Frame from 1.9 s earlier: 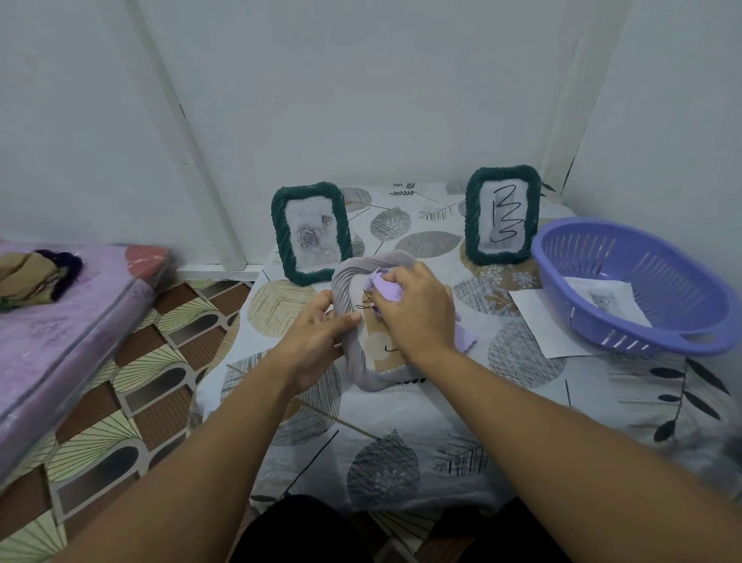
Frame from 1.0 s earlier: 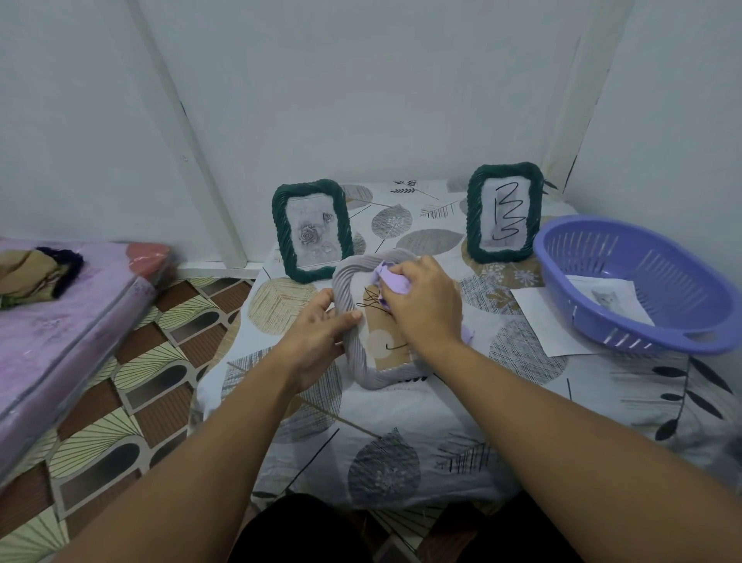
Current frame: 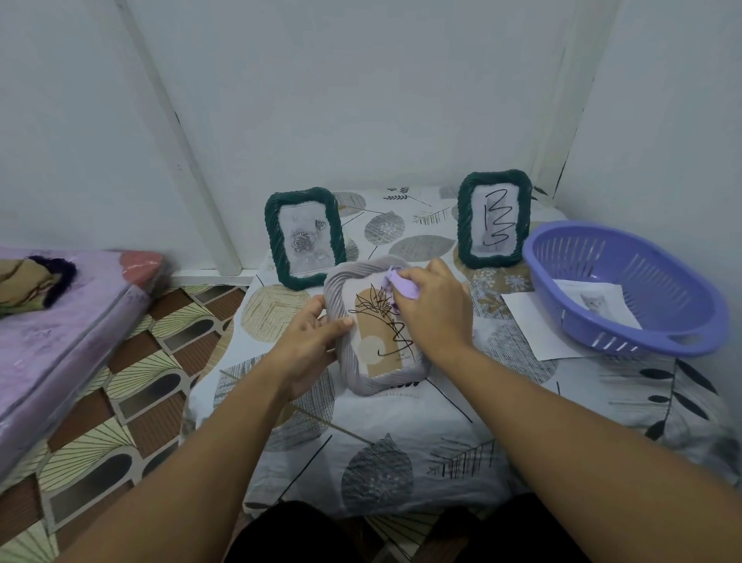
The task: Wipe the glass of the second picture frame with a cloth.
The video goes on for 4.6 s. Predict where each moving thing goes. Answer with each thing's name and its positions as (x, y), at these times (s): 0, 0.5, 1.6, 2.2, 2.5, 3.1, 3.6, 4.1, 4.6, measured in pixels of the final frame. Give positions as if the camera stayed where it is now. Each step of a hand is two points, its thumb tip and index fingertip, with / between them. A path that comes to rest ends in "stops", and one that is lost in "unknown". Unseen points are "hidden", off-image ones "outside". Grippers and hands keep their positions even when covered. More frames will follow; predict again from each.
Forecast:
lilac cloth: (403, 284) (395, 299) (392, 304) (390, 303) (394, 303) (419, 301) (406, 310) (409, 306) (401, 314)
right hand: (393, 279)/(392, 275) (383, 295)/(382, 288) (379, 301)/(378, 292) (378, 301)/(376, 291) (382, 300)/(378, 292) (403, 297)/(405, 287) (395, 310)/(395, 298) (399, 306)/(394, 295) (394, 318)/(390, 303)

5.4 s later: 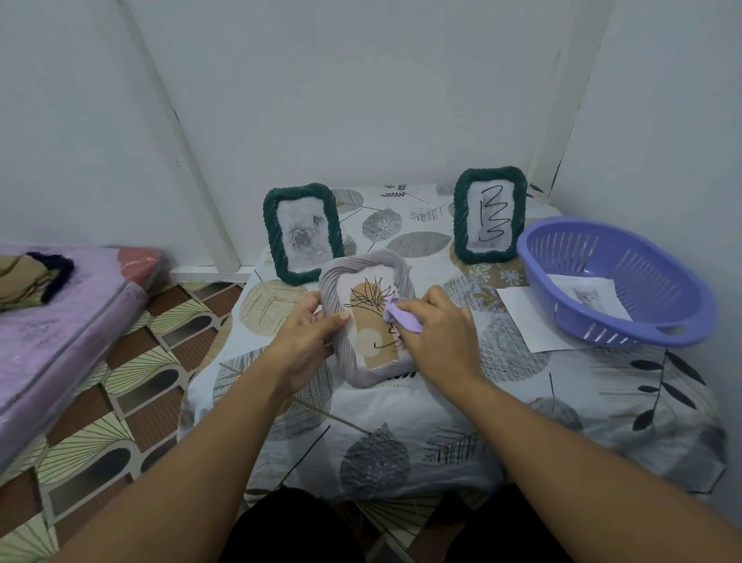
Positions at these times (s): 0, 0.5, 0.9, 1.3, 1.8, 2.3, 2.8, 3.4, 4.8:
lilac cloth: (406, 317) (424, 309) (416, 320) (408, 325) (410, 327) (404, 339) (407, 332) (421, 327) (412, 343)
right hand: (396, 319)/(391, 310) (412, 311)/(412, 297) (406, 320)/(406, 307) (400, 326)/(396, 314) (404, 332)/(399, 319) (400, 342)/(393, 332) (402, 333)/(400, 324) (408, 324)/(409, 313) (403, 347)/(400, 342)

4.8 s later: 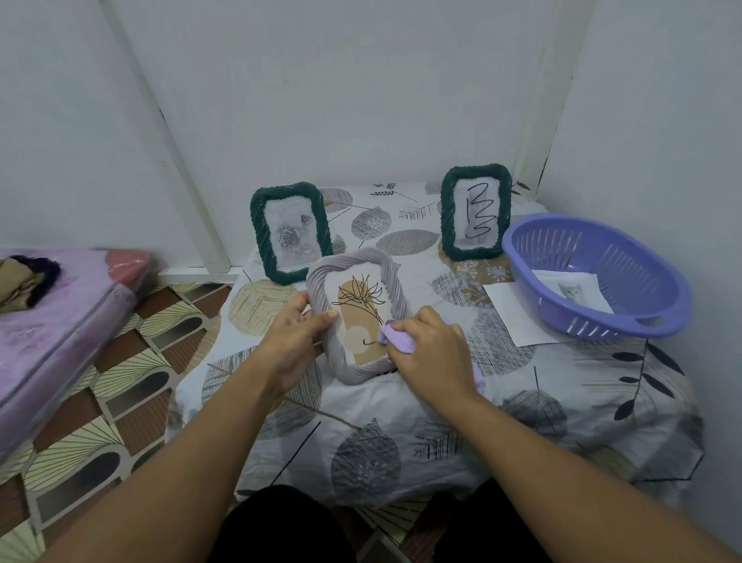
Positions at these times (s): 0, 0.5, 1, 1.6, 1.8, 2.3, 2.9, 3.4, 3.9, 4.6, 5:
lilac cloth: (399, 339) (386, 346) (393, 338) (387, 333) (379, 341) (385, 338) (388, 338) (392, 343) (402, 344) (355, 310) (361, 309)
right hand: (389, 342)/(387, 338) (373, 346)/(377, 340) (381, 341)/(382, 333) (375, 340)/(375, 325) (367, 347)/(367, 334) (372, 339)/(371, 333) (376, 343)/(376, 331) (381, 344)/(382, 336) (390, 348)/(391, 346) (348, 313)/(345, 297) (348, 310)/(347, 298)

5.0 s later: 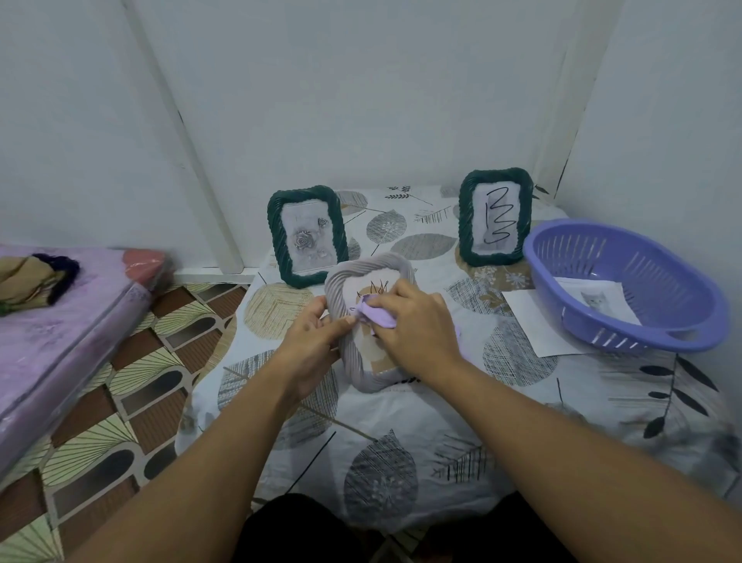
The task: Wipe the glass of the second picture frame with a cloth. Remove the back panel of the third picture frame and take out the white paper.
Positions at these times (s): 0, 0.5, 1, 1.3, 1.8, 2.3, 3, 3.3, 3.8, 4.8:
grey picture frame with flower print: (372, 323) (378, 322) (359, 300) (377, 289) (398, 278) (417, 240) (408, 212) (408, 217) (416, 206) (402, 207)
lilac cloth: (378, 315) (422, 305) (460, 362) (464, 344) stops
left hand: (356, 321)/(356, 300) (354, 318)/(354, 300) (329, 294)/(332, 278) (345, 282)/(353, 266) (365, 268)/(371, 256) (384, 211)/(401, 223) (377, 182)/(404, 204) (377, 191)/(397, 211) (393, 186)/(385, 185) (474, 197)/(469, 190)
right hand: (366, 316)/(365, 304) (411, 306)/(410, 299) (425, 299)/(435, 309) (420, 246)/(402, 279) (449, 226)/(407, 259) (470, 198)/(423, 243) (454, 192)/(414, 222) (451, 197)/(412, 224) (459, 207)/(443, 231) (522, 212)/(536, 190)

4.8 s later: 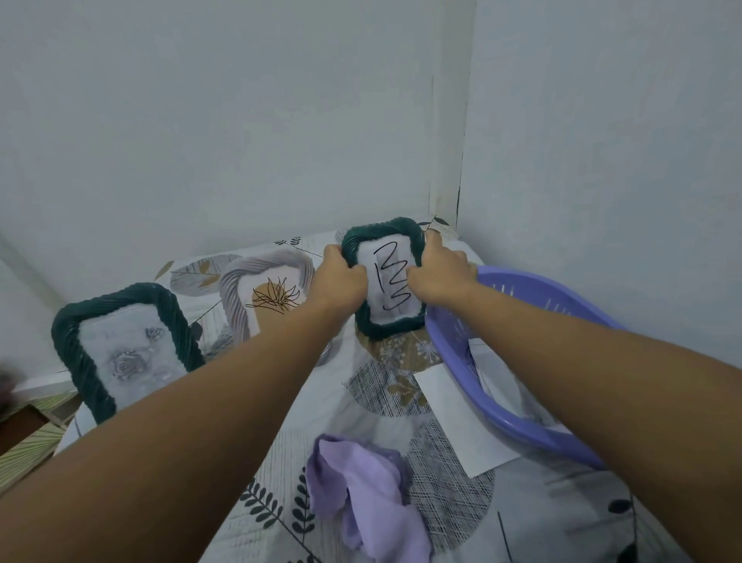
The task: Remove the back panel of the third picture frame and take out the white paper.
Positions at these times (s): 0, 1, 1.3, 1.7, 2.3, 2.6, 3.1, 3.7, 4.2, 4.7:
green picture frame with zigzag scribble: (386, 279) (342, 275) (283, 343) (220, 420) (170, 412) (117, 433) (186, 478) (238, 503) (246, 504) (250, 503)
left hand: (356, 264)/(348, 254) (291, 269)/(282, 245) (209, 347)/(206, 314) (123, 441)/(124, 402) (80, 432)/(99, 433) (103, 434)/(114, 443) (101, 486)/(114, 483) (158, 483)/(146, 480) (160, 468)/(156, 493) (162, 474)/(154, 503)
right hand: (417, 272)/(428, 240) (391, 247)/(382, 233) (334, 310)/(314, 320) (257, 388)/(240, 390) (177, 413)/(166, 431) (131, 482)/(125, 450) (182, 462)/(219, 391) (222, 486)/(268, 448) (247, 436)/(257, 429) (249, 432)/(264, 435)

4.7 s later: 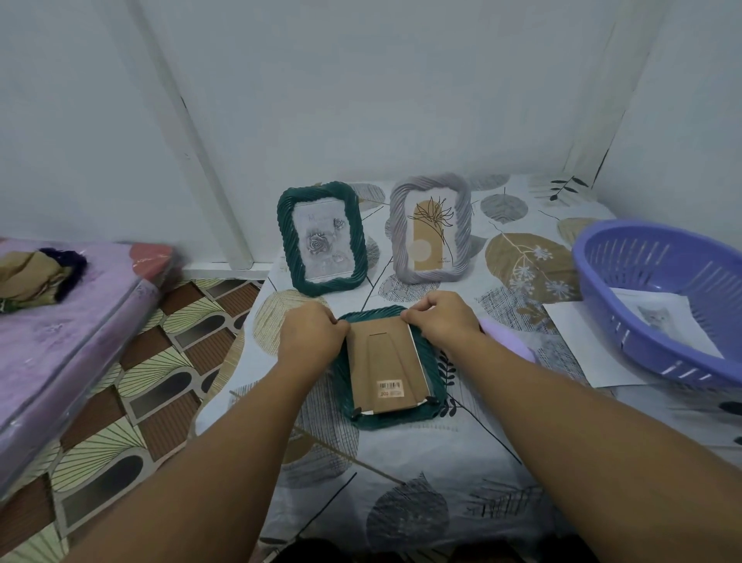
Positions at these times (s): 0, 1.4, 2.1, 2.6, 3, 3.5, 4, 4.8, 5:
green picture frame with zigzag scribble: (388, 367) (387, 365) (388, 355) (385, 357) (385, 358) (385, 357) (384, 355) (384, 354) (375, 357)
left hand: (341, 322)/(334, 340) (338, 347)/(324, 357) (358, 360)/(346, 355) (354, 407)/(356, 401) (348, 406)/(358, 396) (346, 399)/(362, 404) (344, 370)/(334, 367) (337, 368)/(329, 364) (327, 359)/(315, 354)
right hand: (401, 312)/(413, 317) (415, 329)/(425, 323) (416, 347)/(419, 344) (427, 390)/(428, 386) (435, 390)/(428, 388) (433, 391)/(424, 388) (432, 390)/(423, 385) (429, 367)/(417, 370) (413, 333)/(411, 329)

